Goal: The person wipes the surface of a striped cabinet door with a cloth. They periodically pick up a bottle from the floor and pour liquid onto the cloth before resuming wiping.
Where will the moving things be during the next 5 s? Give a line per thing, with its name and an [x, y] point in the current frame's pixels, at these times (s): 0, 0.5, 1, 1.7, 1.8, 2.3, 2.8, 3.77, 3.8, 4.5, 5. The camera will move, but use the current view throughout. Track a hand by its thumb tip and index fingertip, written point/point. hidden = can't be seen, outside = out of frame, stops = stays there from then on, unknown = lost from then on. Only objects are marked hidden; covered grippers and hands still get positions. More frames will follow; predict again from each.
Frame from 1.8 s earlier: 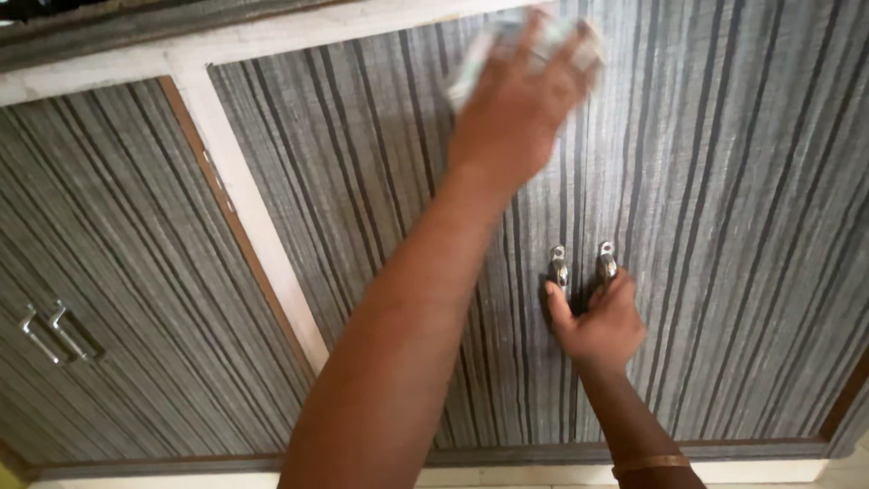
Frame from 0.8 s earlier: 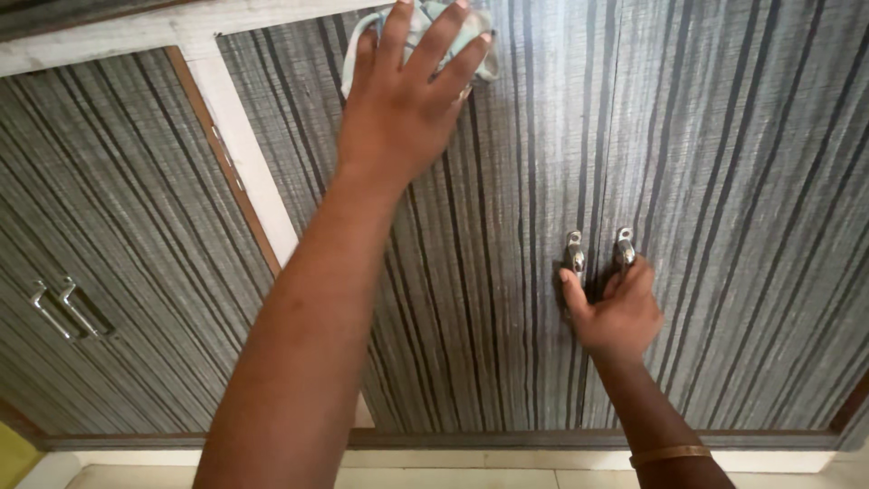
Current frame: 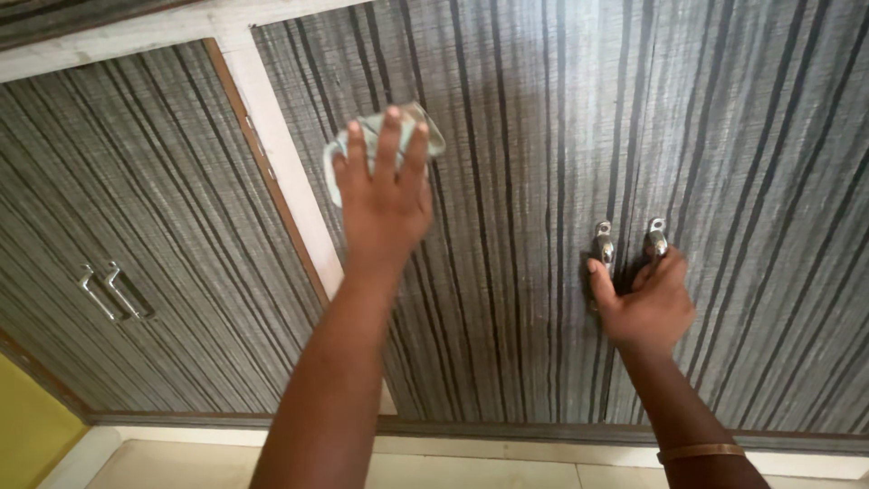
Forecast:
pale green checked cloth: [383, 152] [421, 226] [431, 265] [436, 311] [410, 279] [382, 113] [408, 197] [424, 254] [418, 240] [560, 20] [592, 122]
left hand: [419, 171]/[419, 124] [466, 248]/[468, 217] [464, 269]/[460, 246] [454, 321]/[468, 295] [430, 284]/[436, 253] [434, 132]/[394, 74] [438, 219]/[425, 178] [448, 267]/[441, 237] [443, 253]/[433, 221] [589, 28]/outside [610, 160]/[649, 118]
right hand: [586, 265]/[649, 268] [592, 266]/[654, 260] [592, 265]/[653, 262] [594, 266]/[657, 259] [592, 267]/[652, 261] [584, 265]/[646, 261] [585, 265]/[647, 259] [586, 263]/[648, 260] [586, 264]/[646, 261] [588, 262]/[652, 258] [618, 264]/[664, 252]

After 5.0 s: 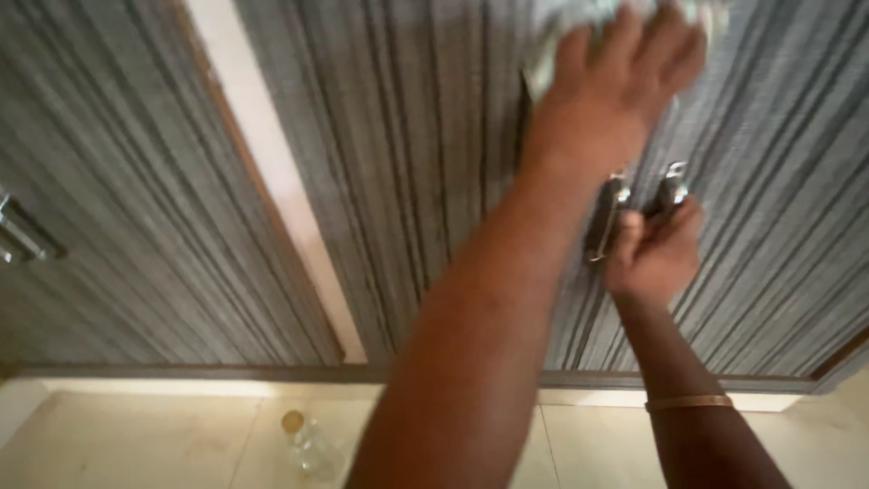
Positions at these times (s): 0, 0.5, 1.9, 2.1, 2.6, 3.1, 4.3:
pale green checked cloth: [618, 41] [558, 200] [490, 373] [420, 374] [404, 329] [386, 116] [449, 140]
left hand: [631, 90]/[686, 38] [583, 231]/[601, 192] [506, 391]/[517, 372] [425, 389]/[438, 368] [425, 347]/[417, 315] [420, 130]/[416, 99] [452, 186]/[482, 132]
right hand: [624, 209]/[672, 198] [641, 217]/[665, 207] [651, 236]/[676, 201] [650, 237]/[674, 205] [649, 238]/[678, 205] [641, 237]/[669, 207] [639, 221]/[674, 205]

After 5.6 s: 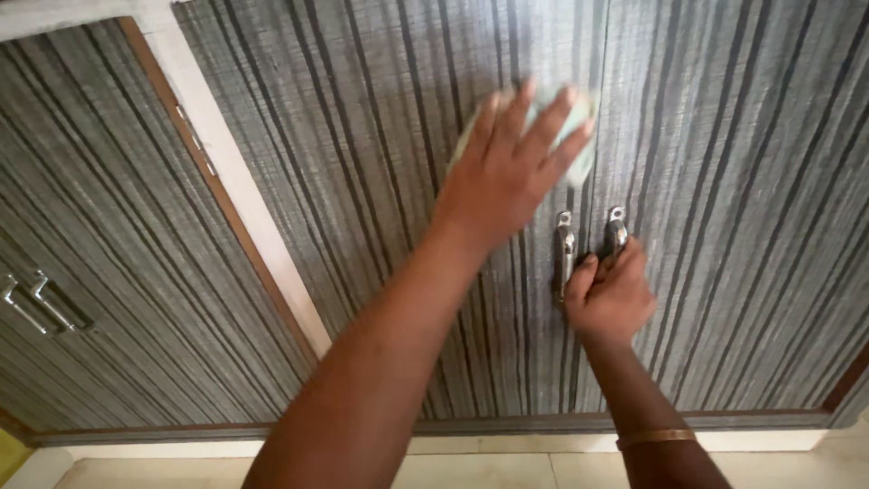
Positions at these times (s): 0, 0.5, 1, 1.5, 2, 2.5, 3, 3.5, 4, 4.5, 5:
pale green checked cloth: [530, 133] [567, 52] [553, 211] [535, 300] [544, 372] [563, 375] [553, 395] [573, 384] [610, 271] [588, 300] [592, 233]
left hand: [530, 154]/[588, 120] [564, 74]/[629, 26] [582, 245]/[603, 214] [553, 326]/[558, 283] [513, 346]/[533, 334] [510, 363]/[504, 354] [517, 363]/[537, 365] [483, 305]/[461, 286] [493, 296]/[456, 225] stops
right hand: [592, 258]/[623, 240] [595, 260]/[620, 242] [604, 264]/[628, 237] [606, 269]/[619, 241] [571, 390]/[551, 372] [563, 390]/[574, 373] [562, 410]/[552, 378] [580, 402]/[584, 364] [610, 320]/[619, 266] [573, 325]/[599, 281] [581, 275]/[607, 223]

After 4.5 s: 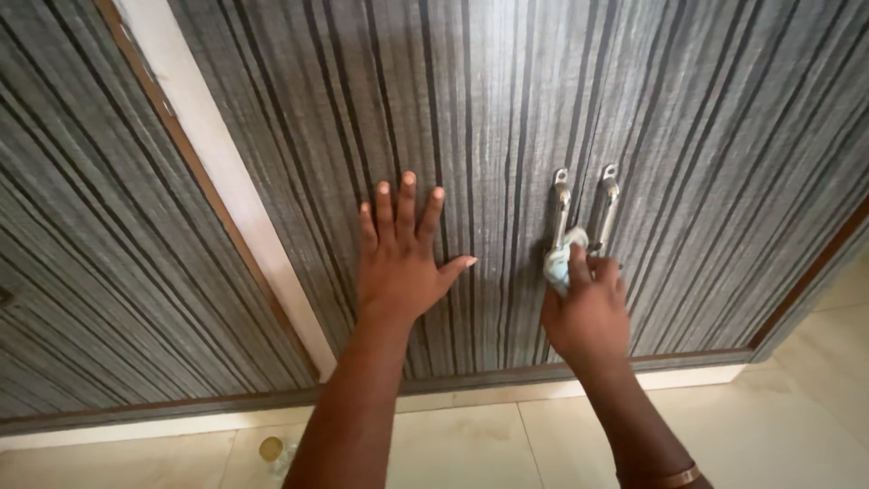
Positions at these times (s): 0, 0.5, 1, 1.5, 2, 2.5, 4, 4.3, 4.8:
pale green checked cloth: [568, 261] [578, 193] [608, 222] [586, 214] [597, 186] [592, 216] [510, 370] [431, 399] [453, 414]
left hand: [469, 263]/[434, 187] [467, 261]/[432, 185] [469, 261]/[434, 183] [467, 263]/[433, 189] [470, 261]/[435, 188] [466, 262]/[432, 186] [466, 261]/[427, 188] [476, 273]/[429, 188] [425, 417]/[401, 384]
right hand: [553, 286]/[578, 241] [566, 235]/[592, 182] [591, 249]/[614, 216] [572, 236]/[584, 215] [592, 194]/[606, 181] [575, 233]/[587, 212] [495, 392]/[497, 358] [450, 422]/[432, 395] [464, 401]/[456, 373]

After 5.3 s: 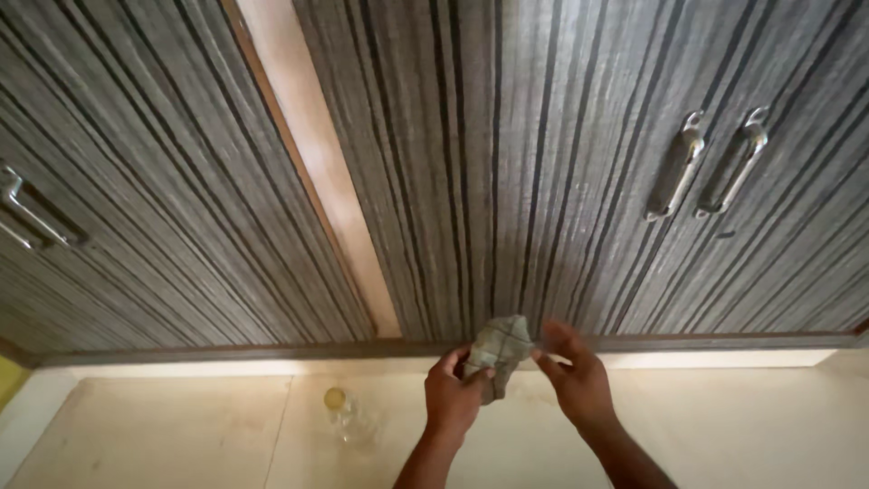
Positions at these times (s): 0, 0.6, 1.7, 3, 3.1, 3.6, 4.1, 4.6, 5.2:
pale green checked cloth: [497, 355] [525, 368] [506, 393] [521, 383] [519, 384] [519, 396] [508, 399] [497, 407] [531, 371]
left hand: [489, 369]/[474, 349] [493, 359]/[491, 351] [468, 343]/[481, 351] [507, 367]/[512, 382] [497, 364]/[512, 381] [468, 356]/[466, 351] [475, 350]/[479, 361] [475, 349]/[492, 360] [509, 388]/[514, 394]
right hand: [536, 355]/[550, 324] [538, 367]/[525, 361] [514, 386]/[515, 361] [523, 386]/[519, 360] [524, 387]/[518, 361] [524, 386]/[514, 369] [509, 385]/[523, 350] [493, 410]/[489, 378] [529, 377]/[536, 355]

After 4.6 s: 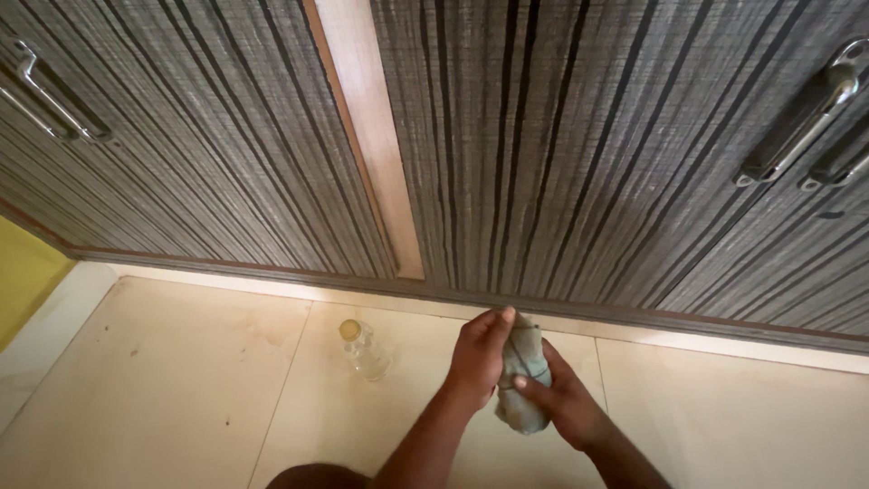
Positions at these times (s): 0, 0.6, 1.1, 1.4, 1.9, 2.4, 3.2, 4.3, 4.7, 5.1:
pale green checked cloth: [523, 372] [562, 339] [551, 344] [554, 335] [560, 331] [564, 333] [558, 343] [548, 350] stops
clear bottle with yellow cap: [364, 352] [364, 352] [364, 352] [364, 352] [366, 352] [381, 345] [456, 374] [477, 391] [467, 391] [473, 395]
left hand: [507, 310]/[524, 323] [537, 353]/[540, 360] [528, 354]/[526, 366] [484, 321]/[471, 311] [374, 364]/[341, 318] [398, 355]/[376, 317] [469, 389]/[459, 348] [484, 405]/[480, 370] [473, 404]/[469, 371] [479, 406]/[476, 374]
right hand: [519, 375]/[516, 341] [560, 345]/[569, 323] [556, 352]/[543, 326] [554, 349]/[549, 319] [560, 344]/[555, 318] [565, 344]/[558, 319] [558, 352]/[558, 329] [548, 356]/[554, 333] stops

